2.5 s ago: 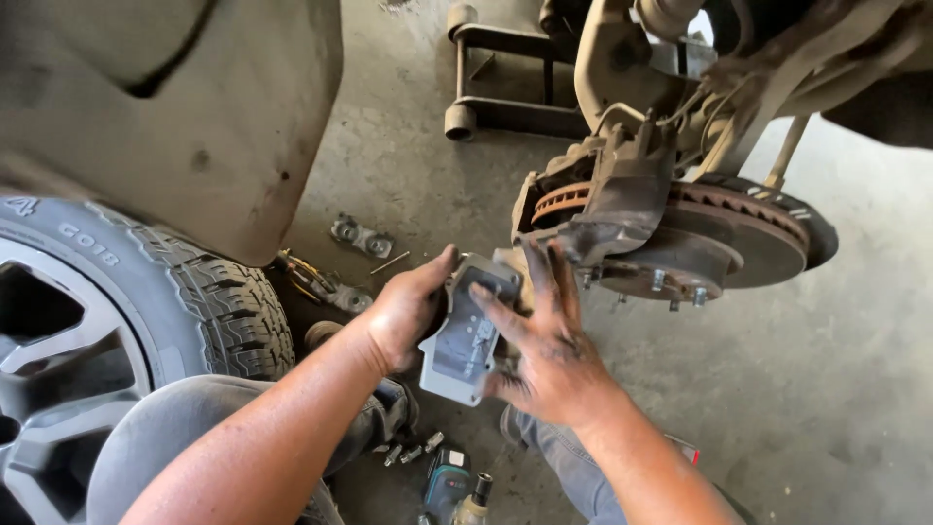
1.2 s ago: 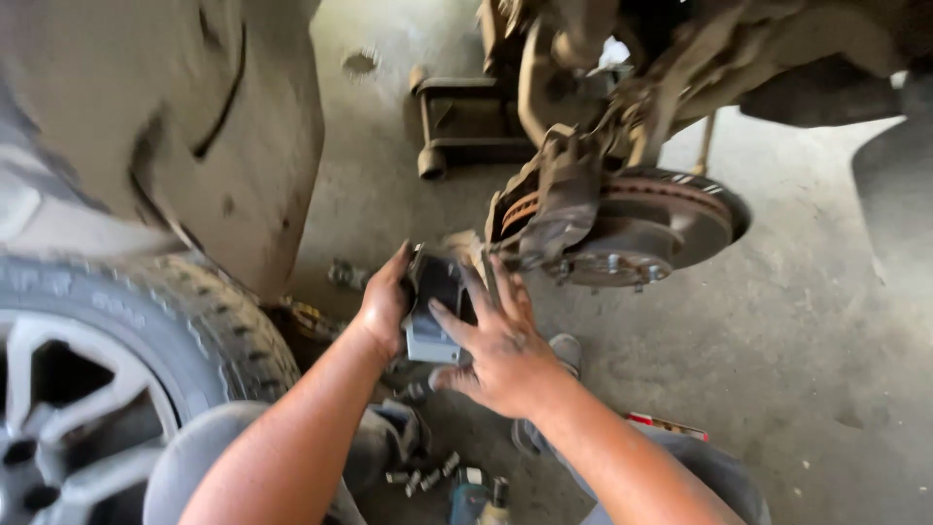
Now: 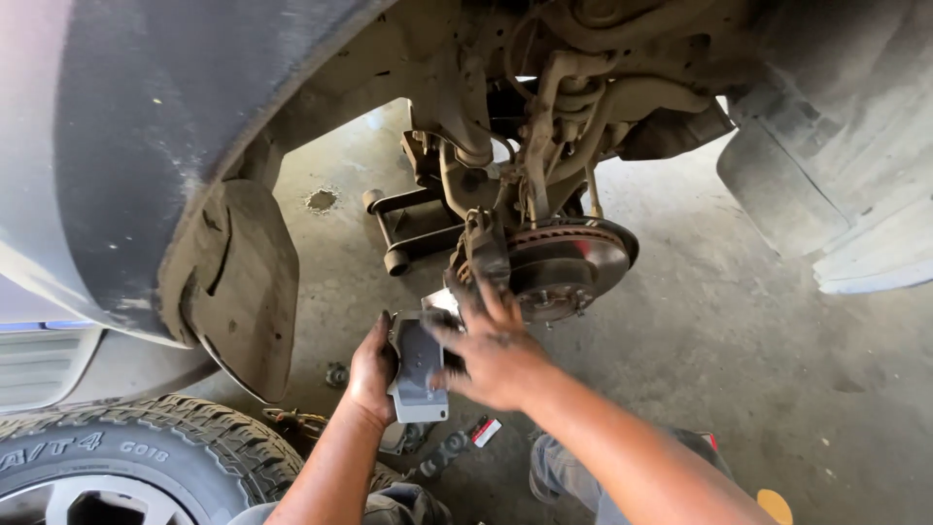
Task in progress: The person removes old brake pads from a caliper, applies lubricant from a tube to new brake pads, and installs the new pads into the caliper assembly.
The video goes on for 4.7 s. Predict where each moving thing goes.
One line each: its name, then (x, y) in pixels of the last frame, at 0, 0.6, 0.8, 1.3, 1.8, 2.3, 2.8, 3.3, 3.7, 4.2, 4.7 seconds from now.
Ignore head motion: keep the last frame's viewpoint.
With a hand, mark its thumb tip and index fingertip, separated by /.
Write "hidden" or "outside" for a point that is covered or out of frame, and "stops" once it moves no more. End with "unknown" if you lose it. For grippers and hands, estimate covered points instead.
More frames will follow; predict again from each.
grey brake pad: (420, 367) (436, 339) (443, 343) (427, 343) (412, 347) (416, 339) (418, 338) (425, 342) (431, 345) (440, 341) (440, 345)
silver metal shim with round marks: (445, 305) (462, 299) (459, 295) (432, 298) (420, 286) (413, 292) (418, 299) (460, 304) (440, 332) (445, 340) (442, 344)
left hand: (391, 307)/(413, 313) (397, 300)/(436, 297) (400, 301)/(443, 297) (378, 307)/(415, 299) (361, 285)/(394, 295) (376, 298)/(407, 296) (378, 299)/(408, 300) (385, 300)/(425, 301) (389, 302)/(440, 293) (435, 318)/(439, 306) (432, 313)/(440, 311)
right hand: (420, 395)/(418, 328) (453, 444)/(433, 361) (445, 413)/(443, 336) (413, 434)/(416, 352) (397, 371)/(423, 311) (394, 416)/(398, 344) (410, 438)/(409, 365) (486, 332)/(496, 288) (472, 357)/(487, 312) (474, 368)/(489, 346) (468, 373)/(485, 349)

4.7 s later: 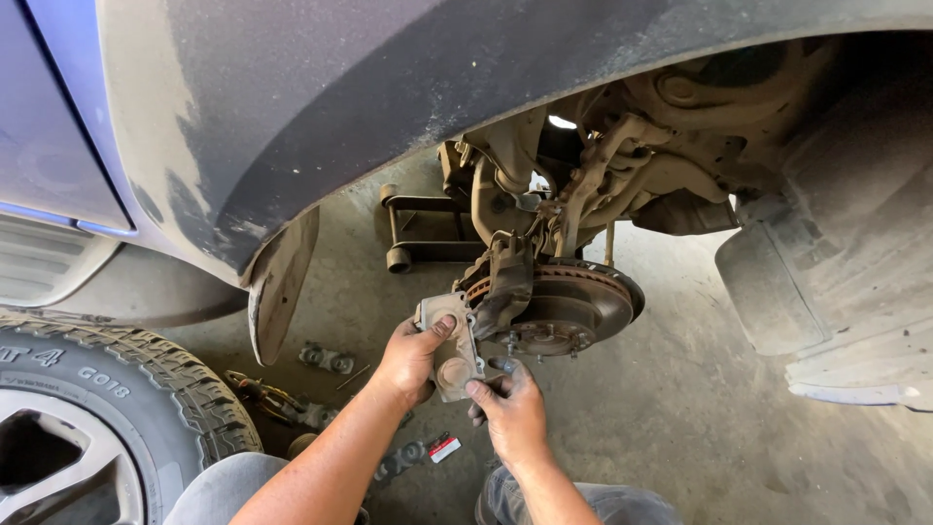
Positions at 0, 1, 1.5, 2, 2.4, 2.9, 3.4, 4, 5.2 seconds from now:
grey brake pad: (448, 349) (441, 308) (429, 290) (450, 278) (459, 291) (463, 294) (465, 293) (479, 302) (479, 301)
silver metal shim with round marks: (450, 349) (441, 307) (433, 294) (453, 283) (460, 292) (462, 295) (463, 294) (476, 301) (477, 300)
left hand: (451, 316)/(456, 316) (430, 300)/(419, 298) (418, 297)/(409, 301) (425, 294)/(419, 279) (438, 304)/(431, 297) (444, 310)/(435, 306) (448, 304)/(458, 278) (457, 309)/(463, 290) (460, 310)/(463, 289)
right hand: (469, 382)/(487, 364) (480, 301)/(502, 272) (457, 275)/(488, 266) (475, 266)/(495, 265) (471, 276)/(458, 264) (471, 278)/(462, 272) (473, 281)/(460, 271) (495, 238)/(499, 220) (489, 239)/(493, 223)

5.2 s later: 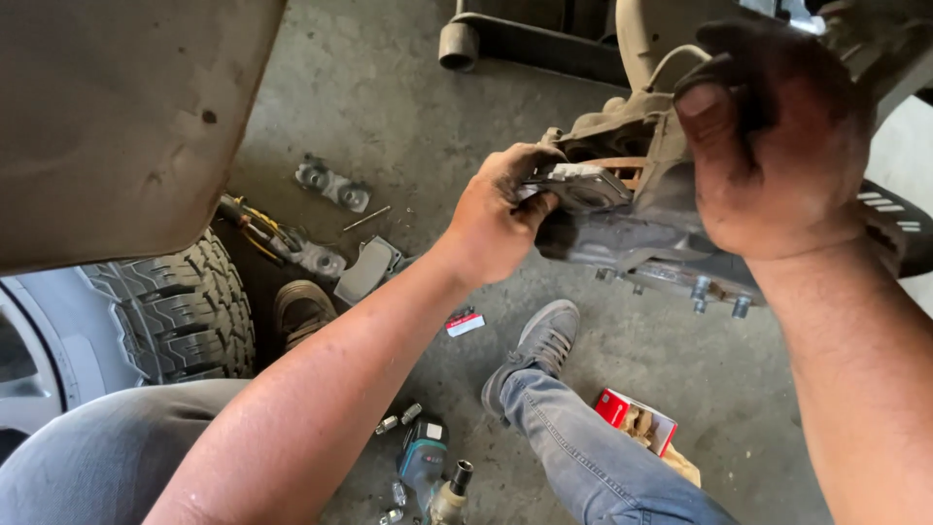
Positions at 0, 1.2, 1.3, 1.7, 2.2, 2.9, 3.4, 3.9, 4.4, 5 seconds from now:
grey brake pad: (577, 185) (583, 190) (595, 196) (605, 197) (572, 205) stops
grey brake pad with printed black back: (367, 271) (367, 271) (367, 271) (367, 271) (367, 271) (370, 256) (397, 266) (385, 221) (357, 138) (324, 198)
red and white lubricant packet: (465, 322) (465, 322) (465, 322) (465, 322) (465, 322) (465, 322) (465, 322) (465, 322) (465, 322) (447, 303)
left hand: (543, 201)/(560, 165) (576, 205)/(585, 152) (582, 205)/(591, 149) (602, 241)/(608, 157) (558, 205)/(548, 130) (368, 266)/(359, 256) (392, 290)/(380, 255) (396, 245)/(379, 231) (360, 159)/(344, 144) (328, 188)/(332, 185)
right hand: (695, 92)/(708, 41) (687, 85)/(681, 45) (688, 82)/(684, 41) (691, 84)/(690, 37) (693, 80)/(697, 49) (714, 88)/(692, 77) (703, 194)/(736, 211) (441, 301)/(454, 296) (453, 312)/(465, 326) (444, 291)/(463, 307)

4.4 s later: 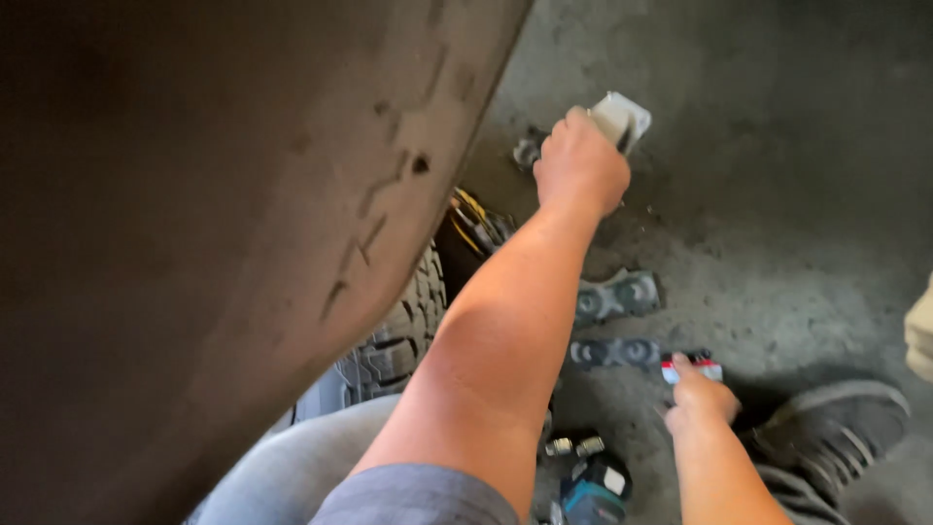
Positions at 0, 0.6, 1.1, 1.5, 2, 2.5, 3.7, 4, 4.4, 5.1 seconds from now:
grey brake pad with printed black back: (609, 131) (547, 191) (555, 194) (563, 194) (618, 250) outside outside outside outside outside
dark grey metal shim: (531, 150) (548, 172) (564, 192) (577, 209) (638, 262) outside outside outside outside outside
red and white lubricant packet: (691, 369) (671, 339) (686, 336) (693, 307) (730, 297) outside outside outside outside outside
left hand: (606, 158)/(588, 133) (553, 179)/(558, 174) (544, 207)/(545, 181) (579, 218)/(570, 202) (675, 285)/(670, 263) outside outside/(760, 449) outside/(803, 512) outside outside
right hand: (676, 351)/(689, 372) (671, 323)/(693, 347) (681, 336)/(696, 347) (676, 310)/(693, 313) (729, 299)/(745, 292) outside outside outside outside outside

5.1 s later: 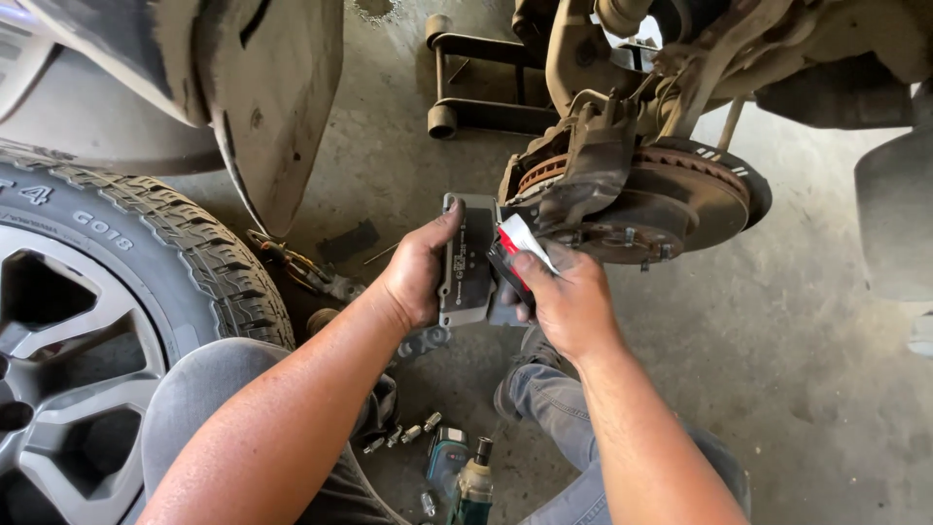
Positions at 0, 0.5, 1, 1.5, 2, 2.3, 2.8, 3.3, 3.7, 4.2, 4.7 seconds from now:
grey brake pad with printed black back: (468, 260) (464, 259) (465, 259) (470, 261) (476, 257) (473, 256) (468, 253) (462, 243) (459, 242) (465, 246) (470, 251)
dark grey metal shim: (510, 292) (510, 290) (514, 294) (513, 299) (514, 297) (516, 294) (510, 292) (509, 224) (504, 240) (518, 266) (521, 269)
red and white lubricant packet: (520, 248) (516, 242) (521, 237) (511, 235) (503, 244) (508, 234) (496, 227) (505, 248) (512, 242) (537, 231) (532, 228)
left hand: (470, 203)/(507, 230) (464, 199)/(506, 232) (466, 199)/(501, 237) (468, 199)/(505, 237) (454, 195)/(501, 229) (456, 190)/(506, 221) (450, 185)/(498, 220) (434, 180)/(490, 205) (440, 178)/(492, 204) (452, 181)/(503, 209) (459, 181)/(510, 207)
right hand: (511, 249)/(511, 279) (509, 237)/(507, 263) (496, 249)/(507, 261) (489, 246)/(502, 261) (489, 257)/(498, 272) (489, 244)/(500, 257) (483, 232)/(493, 253) (487, 257)/(503, 263) (496, 260)/(500, 250) (527, 253)/(526, 264) (526, 239)/(528, 254)

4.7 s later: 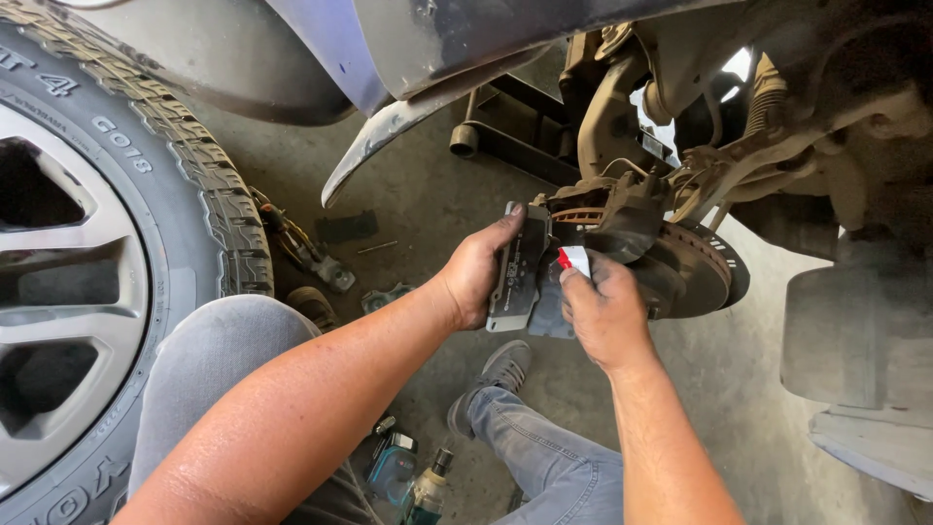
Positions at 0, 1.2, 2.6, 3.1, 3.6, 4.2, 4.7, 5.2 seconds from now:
red and white lubricant packet: (573, 262) (559, 254) (570, 263) (568, 259) (576, 260) (570, 256) (567, 247) (551, 266)
right hand: (565, 271)/(564, 284) (549, 254)/(550, 275) (571, 271)/(564, 265) (567, 255)/(561, 263) (566, 263)/(570, 273) (547, 253)/(558, 272) (540, 246)/(558, 262) (533, 273)/(551, 278)

